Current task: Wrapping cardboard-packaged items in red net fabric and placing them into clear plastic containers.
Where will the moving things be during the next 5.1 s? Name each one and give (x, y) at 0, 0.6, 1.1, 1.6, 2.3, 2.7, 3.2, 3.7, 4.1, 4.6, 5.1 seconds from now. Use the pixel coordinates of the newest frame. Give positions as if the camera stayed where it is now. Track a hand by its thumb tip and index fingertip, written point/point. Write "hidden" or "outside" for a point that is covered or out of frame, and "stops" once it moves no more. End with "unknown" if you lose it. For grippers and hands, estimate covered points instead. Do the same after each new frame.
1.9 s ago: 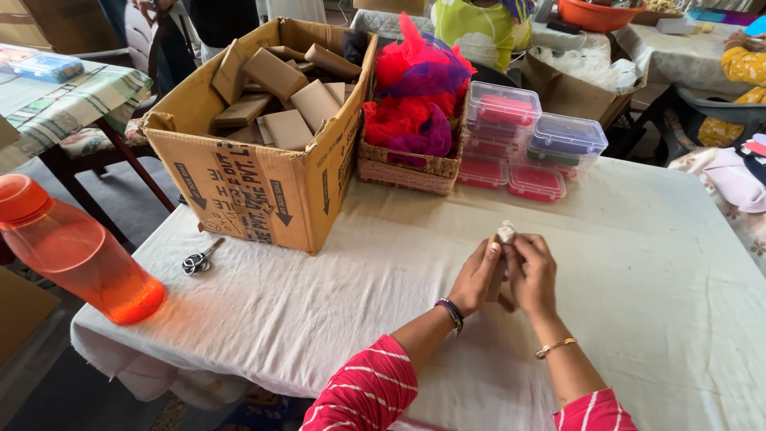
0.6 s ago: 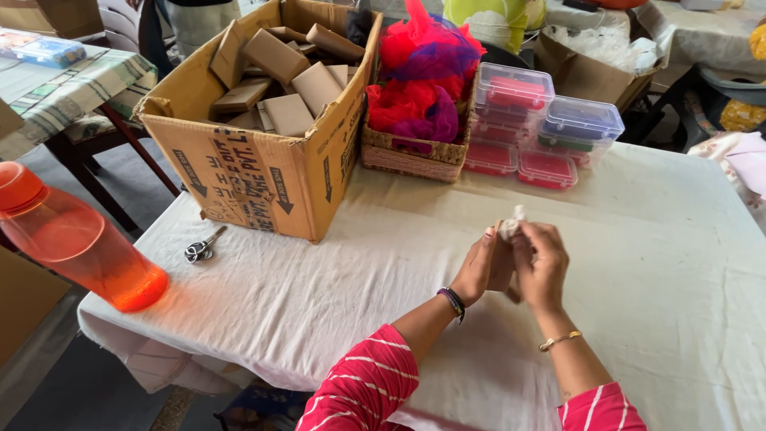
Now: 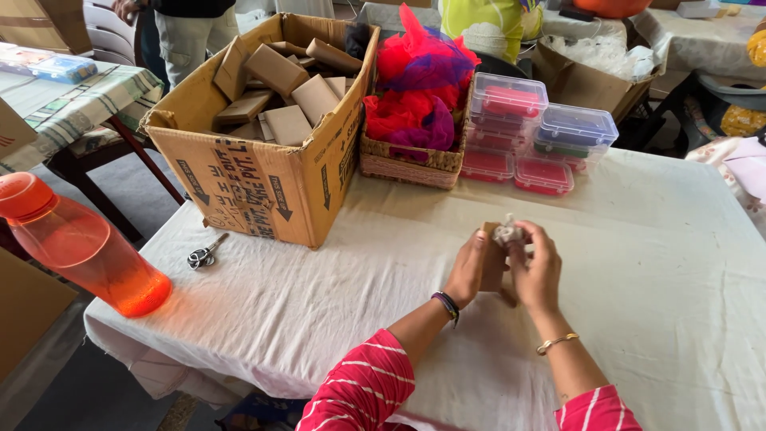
small brown cardboard box: (492, 259) (497, 260) (470, 232) (461, 231) (463, 228) (464, 232) (465, 232) (468, 235) stops
small white cloth: (506, 232) (502, 233) (479, 241) (471, 248) (465, 251) (476, 254) (481, 254) (477, 260) (474, 266) (469, 262) (471, 259)
left hand: (477, 231)/(500, 227) (487, 234)/(492, 231) (459, 216)/(467, 215) (449, 216)/(457, 213) (443, 209)/(463, 204) (443, 207)/(468, 201) (449, 208)/(471, 198) (451, 210)/(474, 200) (455, 215)/(475, 205) stops
right hand: (509, 241)/(511, 225) (512, 243)/(508, 228) (492, 254)/(485, 237) (487, 257)/(478, 243) (477, 262)/(469, 247) (483, 265)/(480, 252) (486, 266)/(482, 256) (485, 271)/(480, 260) (480, 275)/(476, 267) (475, 275)/(469, 263) (475, 272)/(471, 258)

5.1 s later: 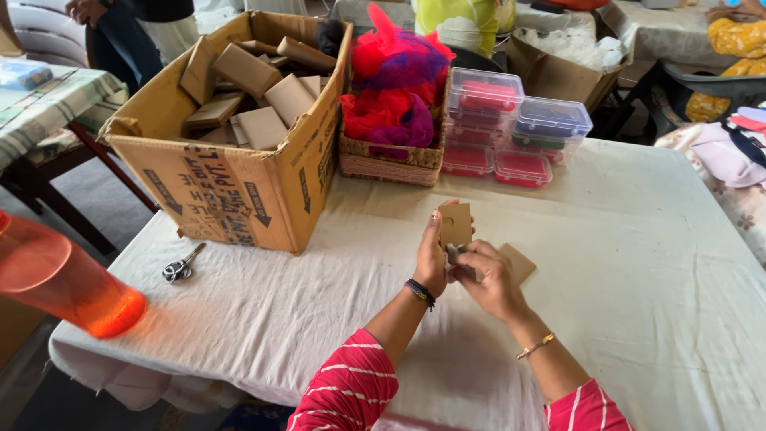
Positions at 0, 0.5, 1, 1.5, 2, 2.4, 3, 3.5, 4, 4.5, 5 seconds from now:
small brown cardboard box: (456, 231) (458, 235) (472, 266) (487, 273) (473, 269) (458, 249) (466, 268) (466, 269) (477, 273) stops
small white cloth: (454, 254) (457, 249) (476, 229) (493, 224) (478, 231) (453, 242) (464, 234) (470, 236) (480, 227) stops
left hand: (432, 213)/(455, 202) (436, 216)/(459, 205) (463, 228)/(485, 219) (474, 236)/(494, 232) (451, 230)/(474, 221) (442, 225)/(463, 219) (450, 227)/(477, 225) (446, 228)/(471, 224) (458, 232)/(484, 234) (453, 230)/(480, 227) (459, 231)/(486, 233)
right hand: (458, 267)/(454, 252) (470, 260)/(465, 247) (487, 240)/(488, 232) (501, 231)/(503, 223) (484, 247)/(481, 237) (462, 256)/(460, 248) (469, 250)/(469, 239) (473, 252)/(470, 236) (485, 241)/(488, 223) (483, 244)/(480, 231) (487, 244)/(483, 228)

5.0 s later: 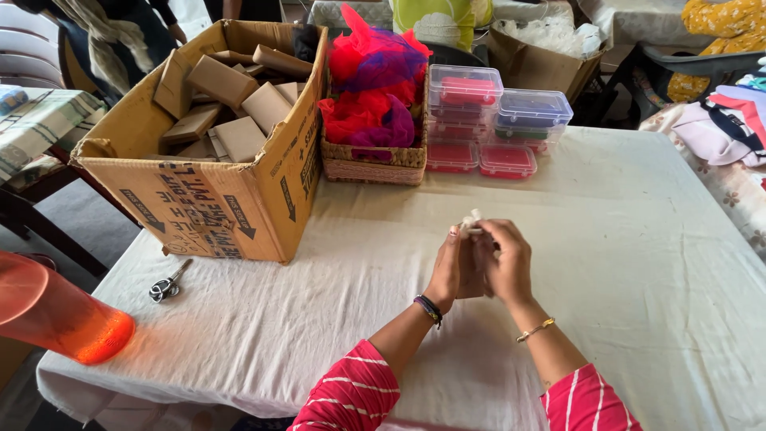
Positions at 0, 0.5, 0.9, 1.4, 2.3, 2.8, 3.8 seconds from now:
small brown cardboard box: (470, 267) (467, 266) (456, 247) (449, 235) (465, 241) (453, 231) (460, 239)
small white cloth: (470, 223) (469, 225) (467, 227) (452, 241) (460, 236) (453, 253) (453, 232)
left hand: (451, 228)/(478, 228) (449, 226)/(473, 221) (446, 227)/(438, 211) (446, 226)/(456, 219) (433, 222)/(472, 223) (423, 217)/(462, 225) (439, 224)/(468, 221)
right hand: (480, 239)/(474, 224) (476, 242)/(469, 226) (469, 242)/(462, 234) (464, 252)/(461, 239) (466, 251)/(462, 240) (454, 264)/(448, 245) (466, 246)/(466, 227)

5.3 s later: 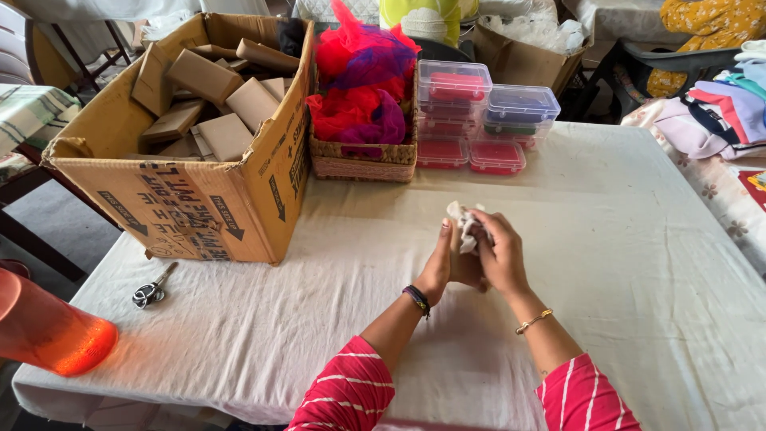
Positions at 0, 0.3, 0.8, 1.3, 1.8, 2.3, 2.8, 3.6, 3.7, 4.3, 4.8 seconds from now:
small brown cardboard box: (464, 257) (450, 232) (473, 248) (464, 247) (454, 246) (453, 250) (433, 226) (447, 237) (466, 261) (459, 255) (433, 226)
small white cloth: (464, 225) (445, 244) (493, 245) (471, 223) (456, 225) (451, 235) (435, 243) (448, 237) (467, 222) (455, 227) (437, 250)
left hand: (440, 222)/(475, 229) (425, 214)/(462, 222) (461, 225)/(492, 236) (455, 225)/(486, 232) (426, 213)/(464, 222) (429, 217)/(464, 233) (406, 216)/(433, 226) (426, 219)/(454, 232) (449, 231)/(474, 234) (442, 230)/(464, 238) (411, 215)/(444, 221)
right hand: (472, 236)/(463, 213) (455, 249)/(451, 230) (507, 217)/(501, 222) (473, 228)/(475, 222) (469, 240)/(462, 215) (461, 244)/(448, 219) (447, 252)/(441, 228) (450, 247)/(445, 229) (467, 233)/(464, 217) (459, 245)/(460, 228) (438, 259)/(434, 240)

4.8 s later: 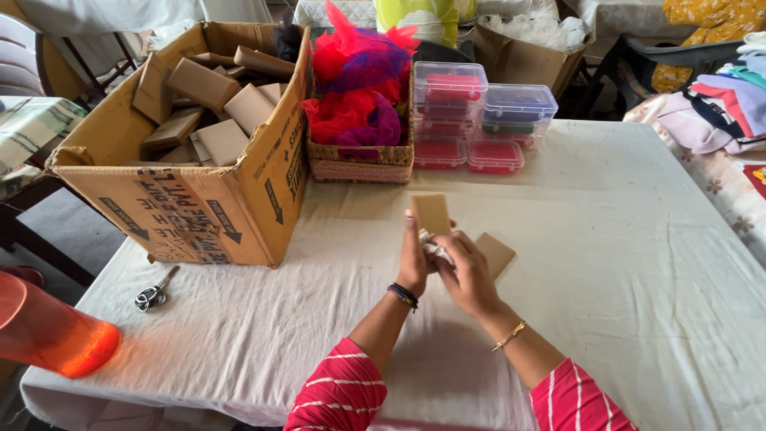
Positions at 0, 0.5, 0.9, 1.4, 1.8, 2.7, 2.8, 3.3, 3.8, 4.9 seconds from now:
small brown cardboard box: (432, 225) (429, 227) (475, 258) (440, 229) (449, 229) (450, 236) (458, 242) (441, 229) (414, 216) (453, 229)
small white cloth: (436, 249) (441, 245) (493, 218) (446, 237) (480, 227) (478, 231) (487, 227) (468, 239) (452, 246) (498, 228)
left hand: (410, 214)/(443, 220) (425, 212)/(440, 211) (470, 240)/(489, 241) (419, 221)/(445, 227) (461, 229)/(459, 219) (450, 225)/(442, 217) (461, 231)/(453, 222) (441, 218)/(433, 209) (409, 207)/(409, 203) (444, 221)/(441, 209)
right hand: (438, 258)/(433, 239) (451, 245)/(452, 228) (483, 221)/(488, 209) (448, 247)/(447, 231) (476, 223)/(476, 215) (470, 226)/(463, 230) (482, 218)/(474, 225) (461, 231)/(456, 238) (447, 238)/(442, 247) (490, 216)/(486, 228)

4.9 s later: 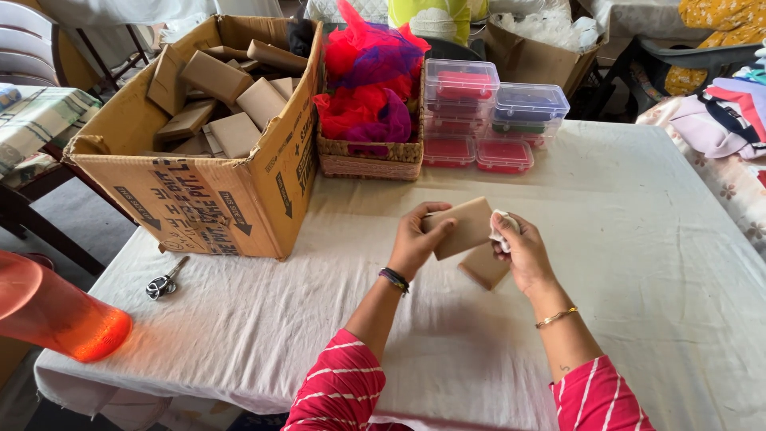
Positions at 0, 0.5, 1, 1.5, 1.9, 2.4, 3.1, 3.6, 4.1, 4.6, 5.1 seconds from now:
small brown cardboard box: (458, 227) (437, 241) (439, 237) (457, 237) (451, 225) (480, 238) (472, 242) (428, 218) (455, 229) (474, 243) (442, 222)
small white cloth: (503, 227) (478, 233) (483, 231) (495, 226) (492, 217) (504, 216) (495, 219) (457, 240) (477, 228) (495, 222) (468, 234)
left hand: (449, 219)/(446, 207) outside/(618, 406) outside/(498, 412) (469, 231)/(452, 207) (449, 212)/(451, 210) (475, 226)/(470, 223) (467, 227)/(464, 225) (423, 206)/(425, 205) (451, 218)/(449, 213) (472, 232)/(466, 225) (440, 214)/(452, 200)
right hand: (495, 216)/(491, 227) (463, 227)/(467, 236) (467, 224)/(469, 233) (480, 218)/(478, 225) (504, 210)/(481, 219) (503, 211)/(492, 211) (494, 214)/(483, 213) (458, 232)/(451, 244) (484, 221)/(473, 225) (496, 212)/(482, 220) (469, 225)/(460, 233)

